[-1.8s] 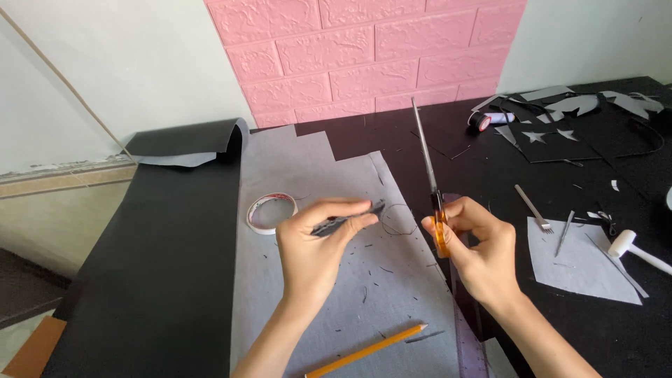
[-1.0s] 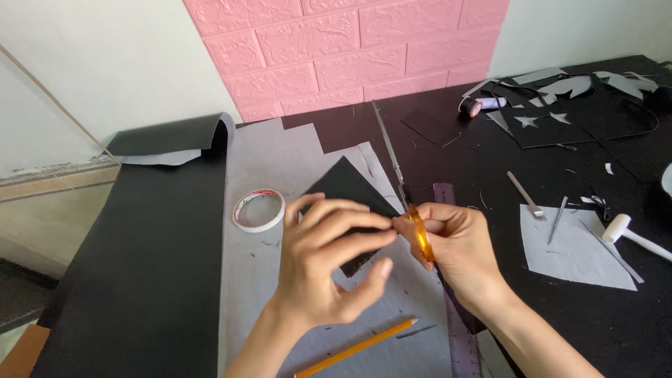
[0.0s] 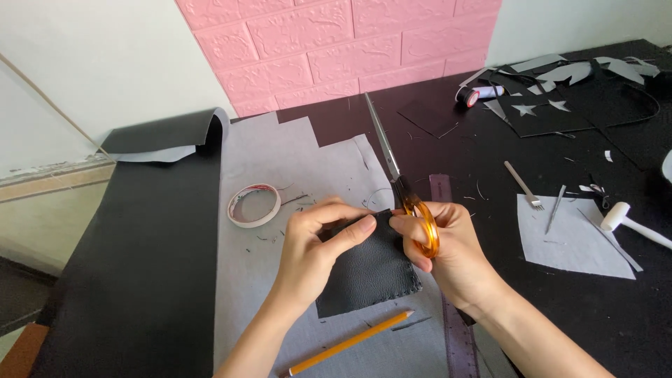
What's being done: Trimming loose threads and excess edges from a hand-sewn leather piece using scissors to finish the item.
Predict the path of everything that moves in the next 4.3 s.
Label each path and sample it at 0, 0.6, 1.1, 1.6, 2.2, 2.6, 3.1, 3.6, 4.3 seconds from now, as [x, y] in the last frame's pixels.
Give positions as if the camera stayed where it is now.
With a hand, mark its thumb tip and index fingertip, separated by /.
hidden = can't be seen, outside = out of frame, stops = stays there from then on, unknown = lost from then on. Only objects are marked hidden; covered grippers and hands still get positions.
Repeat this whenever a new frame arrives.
orange-handled scissors: [399, 182] [402, 179] [405, 178] [401, 173] [407, 174] [413, 171] [379, 210] [367, 219] [362, 220]
stitched black leather piece: [368, 265] [369, 266] [371, 268] [350, 240] [352, 234] [354, 231] [336, 227] [328, 231] [326, 237]
left hand: [376, 221]/[377, 218] [375, 221]/[377, 216] [376, 222]/[379, 215] [347, 197]/[346, 187] [339, 197]/[334, 189] [333, 192]/[338, 190] [320, 189]/[329, 187] [312, 190]/[320, 205] [311, 190]/[316, 211]
right hand: [392, 224]/[392, 232] [395, 216]/[401, 237] [402, 219]/[410, 242] [402, 197]/[396, 218] [399, 205]/[401, 224] [404, 199]/[402, 231] [396, 240]/[410, 258] [392, 251]/[412, 261] [384, 252]/[421, 263]

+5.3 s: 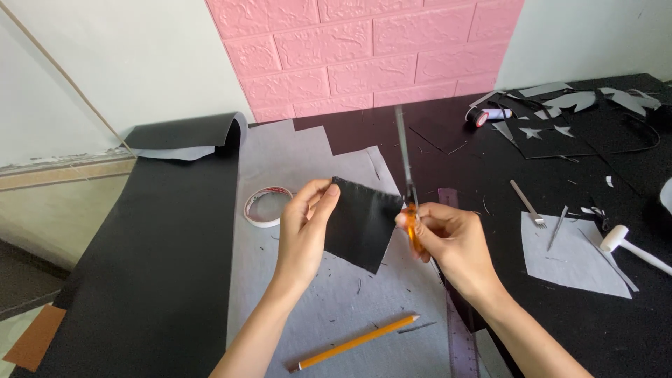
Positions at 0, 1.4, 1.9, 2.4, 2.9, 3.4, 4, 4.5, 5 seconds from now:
orange-handled scissors: [411, 189] [420, 177] [421, 178] [424, 176] [411, 186] [437, 175] [445, 172] [443, 171] [422, 184]
stitched black leather piece: [360, 224] [378, 210] [380, 215] [381, 211] [371, 195] [384, 195] [390, 190] [389, 189] [395, 202]
left hand: [333, 189]/[342, 186] [389, 232]/[358, 168] [370, 211]/[360, 166] [361, 206]/[358, 167] [362, 207]/[335, 157] [358, 189]/[356, 184] [369, 205]/[363, 200] [367, 204]/[360, 202] [393, 232]/[380, 207]
right hand: [405, 218]/[400, 235] [412, 212]/[408, 220] [414, 215]/[408, 221] [414, 211]/[412, 220] [400, 215]/[397, 222] [423, 202]/[423, 217] [429, 197]/[430, 214] [427, 197]/[431, 214] [412, 207]/[414, 221]

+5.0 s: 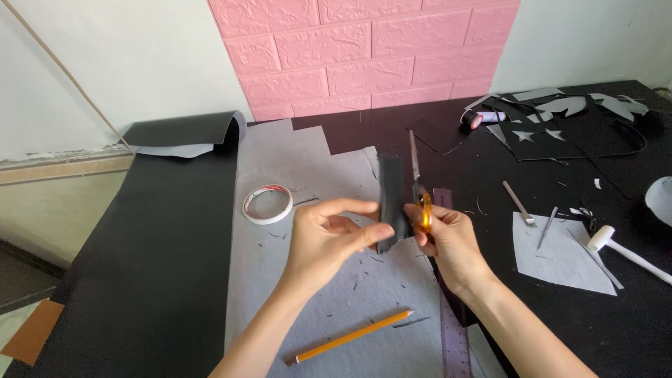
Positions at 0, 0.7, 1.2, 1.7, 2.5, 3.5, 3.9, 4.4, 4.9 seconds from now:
orange-handled scissors: [418, 185] [416, 202] [435, 175] [421, 180] [436, 175] [439, 171] [451, 168] stops
stitched black leather piece: [392, 202] [402, 211] [397, 186] [382, 191] [406, 218] [385, 194] stops
left hand: [389, 230]/[377, 206] [411, 257]/[402, 222] [373, 213]/[367, 194] [393, 226]/[364, 165] [400, 236]/[402, 220] [346, 200]/[359, 200] [341, 196]/[362, 199] [347, 191]/[357, 196] [349, 190]/[351, 187]
right hand: [407, 207]/[409, 221] [400, 218]/[402, 228] [421, 198]/[424, 217] [403, 208]/[410, 222] [422, 198]/[432, 221] [423, 195]/[423, 213] [425, 187]/[423, 199] [428, 193]/[425, 204] [427, 193]/[428, 205]

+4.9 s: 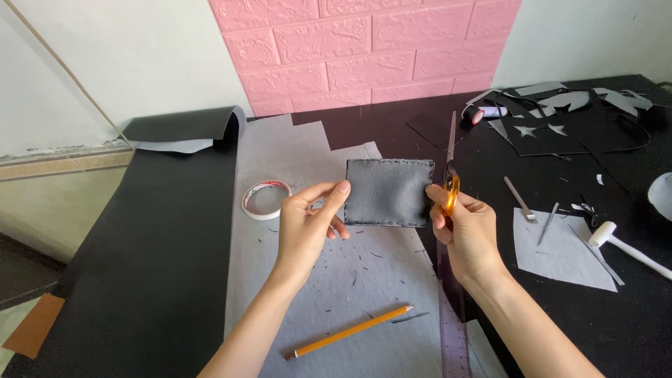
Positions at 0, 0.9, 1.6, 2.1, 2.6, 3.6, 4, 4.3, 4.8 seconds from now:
orange-handled scissors: [449, 167] [444, 164] [373, 227] [373, 226] [372, 226] [372, 228] [405, 201] [385, 218] [379, 227]
stitched black leather piece: [388, 192] [361, 194] [340, 197] [343, 199] [356, 197] [363, 198] [386, 218] [366, 199] [358, 196]
left hand: [348, 185]/[350, 182] [343, 189]/[336, 177] [320, 175]/[324, 177] [326, 177]/[317, 199] [322, 182]/[319, 206] [326, 189]/[335, 201] [361, 210]/[373, 189] [329, 186]/[326, 211] [321, 182]/[326, 201]
right hand: [428, 189]/[428, 201] [437, 181]/[433, 211] [373, 263]/[411, 266] [373, 260]/[410, 265] [377, 259]/[406, 264] [372, 257]/[411, 267] [410, 223]/[427, 267] [404, 242]/[410, 276] [398, 250]/[407, 282]

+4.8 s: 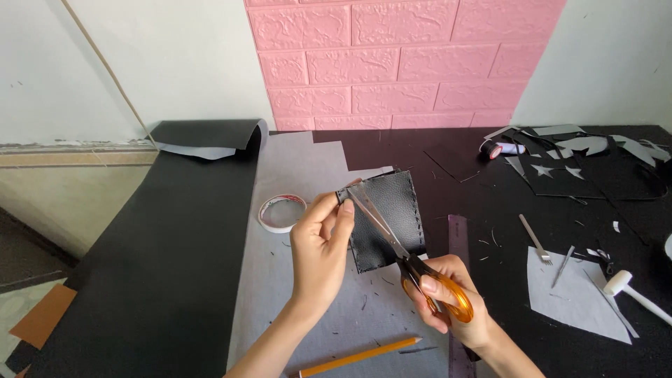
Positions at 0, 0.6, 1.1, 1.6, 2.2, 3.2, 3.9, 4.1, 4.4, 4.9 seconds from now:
orange-handled scissors: [401, 253] [397, 252] [394, 255] [389, 259] [461, 212] [444, 209] [432, 213] [430, 214] [432, 213] [421, 220]
stitched black leather piece: [383, 220] [381, 219] [381, 217] [371, 216] [402, 234] [397, 254] [392, 257] [389, 256] [392, 253] [391, 270]
left hand: [348, 204]/[351, 223] [347, 209]/[355, 198] [347, 215]/[354, 210] [343, 216]/[346, 203] [375, 232]/[387, 219] [374, 222]/[371, 208] [337, 199]/[343, 202] [344, 205]/[359, 203] [368, 226]/[372, 220] [362, 229]/[368, 232]
right hand: [420, 279]/[424, 312] [420, 274]/[420, 309] [418, 277]/[414, 316] [409, 281]/[408, 317] [479, 241]/[456, 281] [421, 245]/[443, 278] [414, 250]/[436, 275] [412, 249]/[429, 272] [412, 246]/[420, 264] [407, 257]/[410, 273]

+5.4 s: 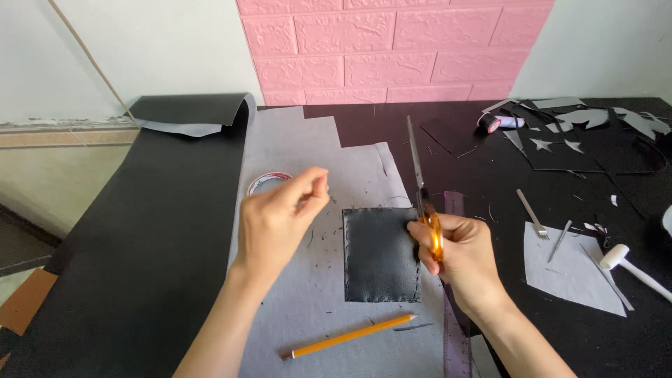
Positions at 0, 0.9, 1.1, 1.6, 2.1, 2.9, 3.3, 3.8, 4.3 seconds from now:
orange-handled scissors: [422, 191] [410, 195] [408, 196] [415, 193] [436, 185] [456, 190] [458, 183] [448, 187] [451, 192]
stitched black leather piece: [381, 255] [369, 252] [368, 261] [381, 258] [389, 241] [397, 218] [393, 203] [405, 212] [414, 212]
left hand: [318, 180]/[324, 185] [350, 207]/[357, 220] [327, 210]/[346, 222] [355, 213]/[351, 212] [347, 196]/[349, 197] [377, 214]/[379, 191] [366, 207]/[379, 210] [384, 223]/[398, 221] [393, 229]/[411, 227]
right hand: [417, 235]/[422, 252] [402, 227]/[407, 249] [399, 228]/[413, 256] [401, 228]/[402, 240] [417, 217]/[416, 232] [421, 222]/[423, 220] [428, 204]/[420, 219] [411, 220]/[412, 228] [412, 221]/[409, 228]

